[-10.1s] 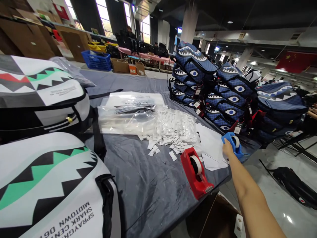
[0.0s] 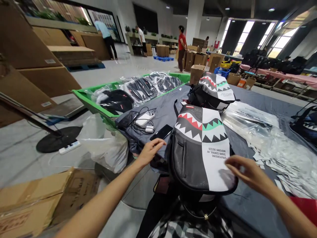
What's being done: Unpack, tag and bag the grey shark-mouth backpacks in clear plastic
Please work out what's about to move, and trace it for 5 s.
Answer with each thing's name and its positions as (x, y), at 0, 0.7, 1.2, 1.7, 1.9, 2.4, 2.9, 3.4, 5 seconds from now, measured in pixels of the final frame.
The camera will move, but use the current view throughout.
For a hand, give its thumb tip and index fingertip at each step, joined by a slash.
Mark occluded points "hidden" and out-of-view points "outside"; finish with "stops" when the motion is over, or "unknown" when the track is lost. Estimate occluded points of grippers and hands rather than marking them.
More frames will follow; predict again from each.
grey and white shark-mouth backpack: (202, 149) (204, 144) (207, 142) (205, 150) (205, 140) (213, 148) (208, 147) (204, 146) (211, 147)
left hand: (165, 147)/(166, 148) (177, 138)/(178, 141) (181, 144)/(178, 150) (214, 198)/(212, 194) (215, 181)/(213, 189) (213, 187)/(212, 186) (217, 189)/(217, 195) (226, 204)/(220, 202) (216, 204)/(215, 204)
right hand: (225, 168)/(223, 168) (182, 151)/(182, 152) (179, 148)/(173, 144) (174, 131)/(175, 132) (206, 155)/(202, 155) (241, 201)/(237, 197) (240, 145)/(238, 147) (222, 196)/(222, 190) (203, 198)/(202, 206)

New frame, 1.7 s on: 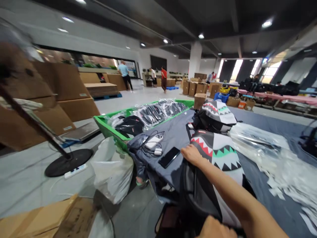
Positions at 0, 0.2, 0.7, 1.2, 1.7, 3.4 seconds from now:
grey and white shark-mouth backpack: (214, 172) (213, 162) (221, 169) (216, 168) (212, 168) (219, 168)
left hand: (231, 233)/(228, 228) (229, 209)/(228, 220) (228, 218)/(226, 216) (232, 218)/(233, 226) outside outside
right hand: (182, 152)/(183, 153) (215, 177)/(211, 177) (262, 235)/(256, 230) (249, 167)/(248, 169) (241, 234)/(240, 224) (219, 235)/outside

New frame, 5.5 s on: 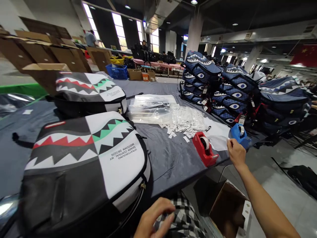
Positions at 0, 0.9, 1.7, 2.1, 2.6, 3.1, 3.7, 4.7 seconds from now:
grey and white shark-mouth backpack: (89, 169) (89, 169) (89, 169) (89, 169) (89, 169) (93, 167) (95, 168) (66, 168)
white tissue paper sheet: (218, 137) outside outside (114, 235) (123, 217) (124, 215) (115, 230) (80, 207)
right hand: (225, 142)/(225, 146) outside/(137, 227) (112, 229)/(116, 230) (129, 226)/(137, 214) (139, 182)/(144, 184) (141, 190)/(135, 191) (140, 207)/(137, 201) (100, 211)/(117, 195)

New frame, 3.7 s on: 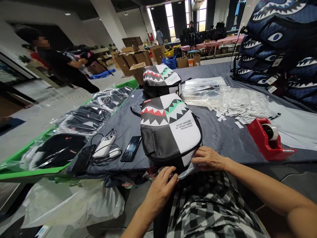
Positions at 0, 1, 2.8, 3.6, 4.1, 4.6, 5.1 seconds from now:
grey and white shark-mouth backpack: (170, 131) (164, 123) (173, 129) (168, 129) (169, 132) (170, 133) (170, 131)
white tissue paper sheet: (182, 174) (175, 146) (188, 166) (187, 169) (187, 173) (186, 177) (195, 166)
left hand: (174, 178)/(178, 175) (155, 147)/(158, 158) (180, 176)/(178, 178) (177, 178)/(177, 177) (179, 182)/(174, 178) (176, 191)/(175, 192) (194, 169)/(189, 178)
right hand: (196, 168)/(194, 163) (186, 153)/(193, 149) (194, 160)/(195, 165) (194, 160)/(197, 161) (197, 162)/(198, 161) (200, 169)/(199, 170) (202, 166)/(204, 163)

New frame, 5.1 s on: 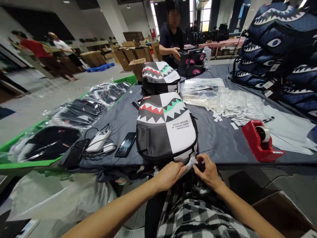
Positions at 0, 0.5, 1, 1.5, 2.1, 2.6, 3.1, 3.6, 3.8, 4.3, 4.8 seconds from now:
grey and white shark-mouth backpack: (166, 128) (166, 129) (166, 128) (167, 129) (168, 128) (171, 128) (176, 128) (174, 125) (174, 124) (170, 128) (169, 139)
white tissue paper sheet: (189, 165) (189, 166) (159, 173) (174, 170) (183, 168) (194, 162) (199, 163) (199, 156) (201, 155) (200, 156) (212, 173)
left hand: (187, 167)/(182, 176) (185, 172)/(181, 179) (187, 175)/(182, 176) (155, 165)/(160, 166) (190, 151)/(193, 165) (190, 167)/(187, 176) (190, 177)/(189, 177) (197, 164)/(195, 166) (198, 163)/(196, 168) (196, 165)/(195, 170) (208, 184)/(209, 185)
right hand: (196, 165)/(197, 162) (193, 153)/(194, 159) (188, 173)/(182, 170) (185, 168)/(185, 167) (188, 167)/(182, 162) (207, 160)/(204, 151) (195, 156)/(204, 157) (199, 144)/(202, 146) (200, 144)/(202, 146) (266, 150)/(261, 152) (271, 145)/(273, 152)

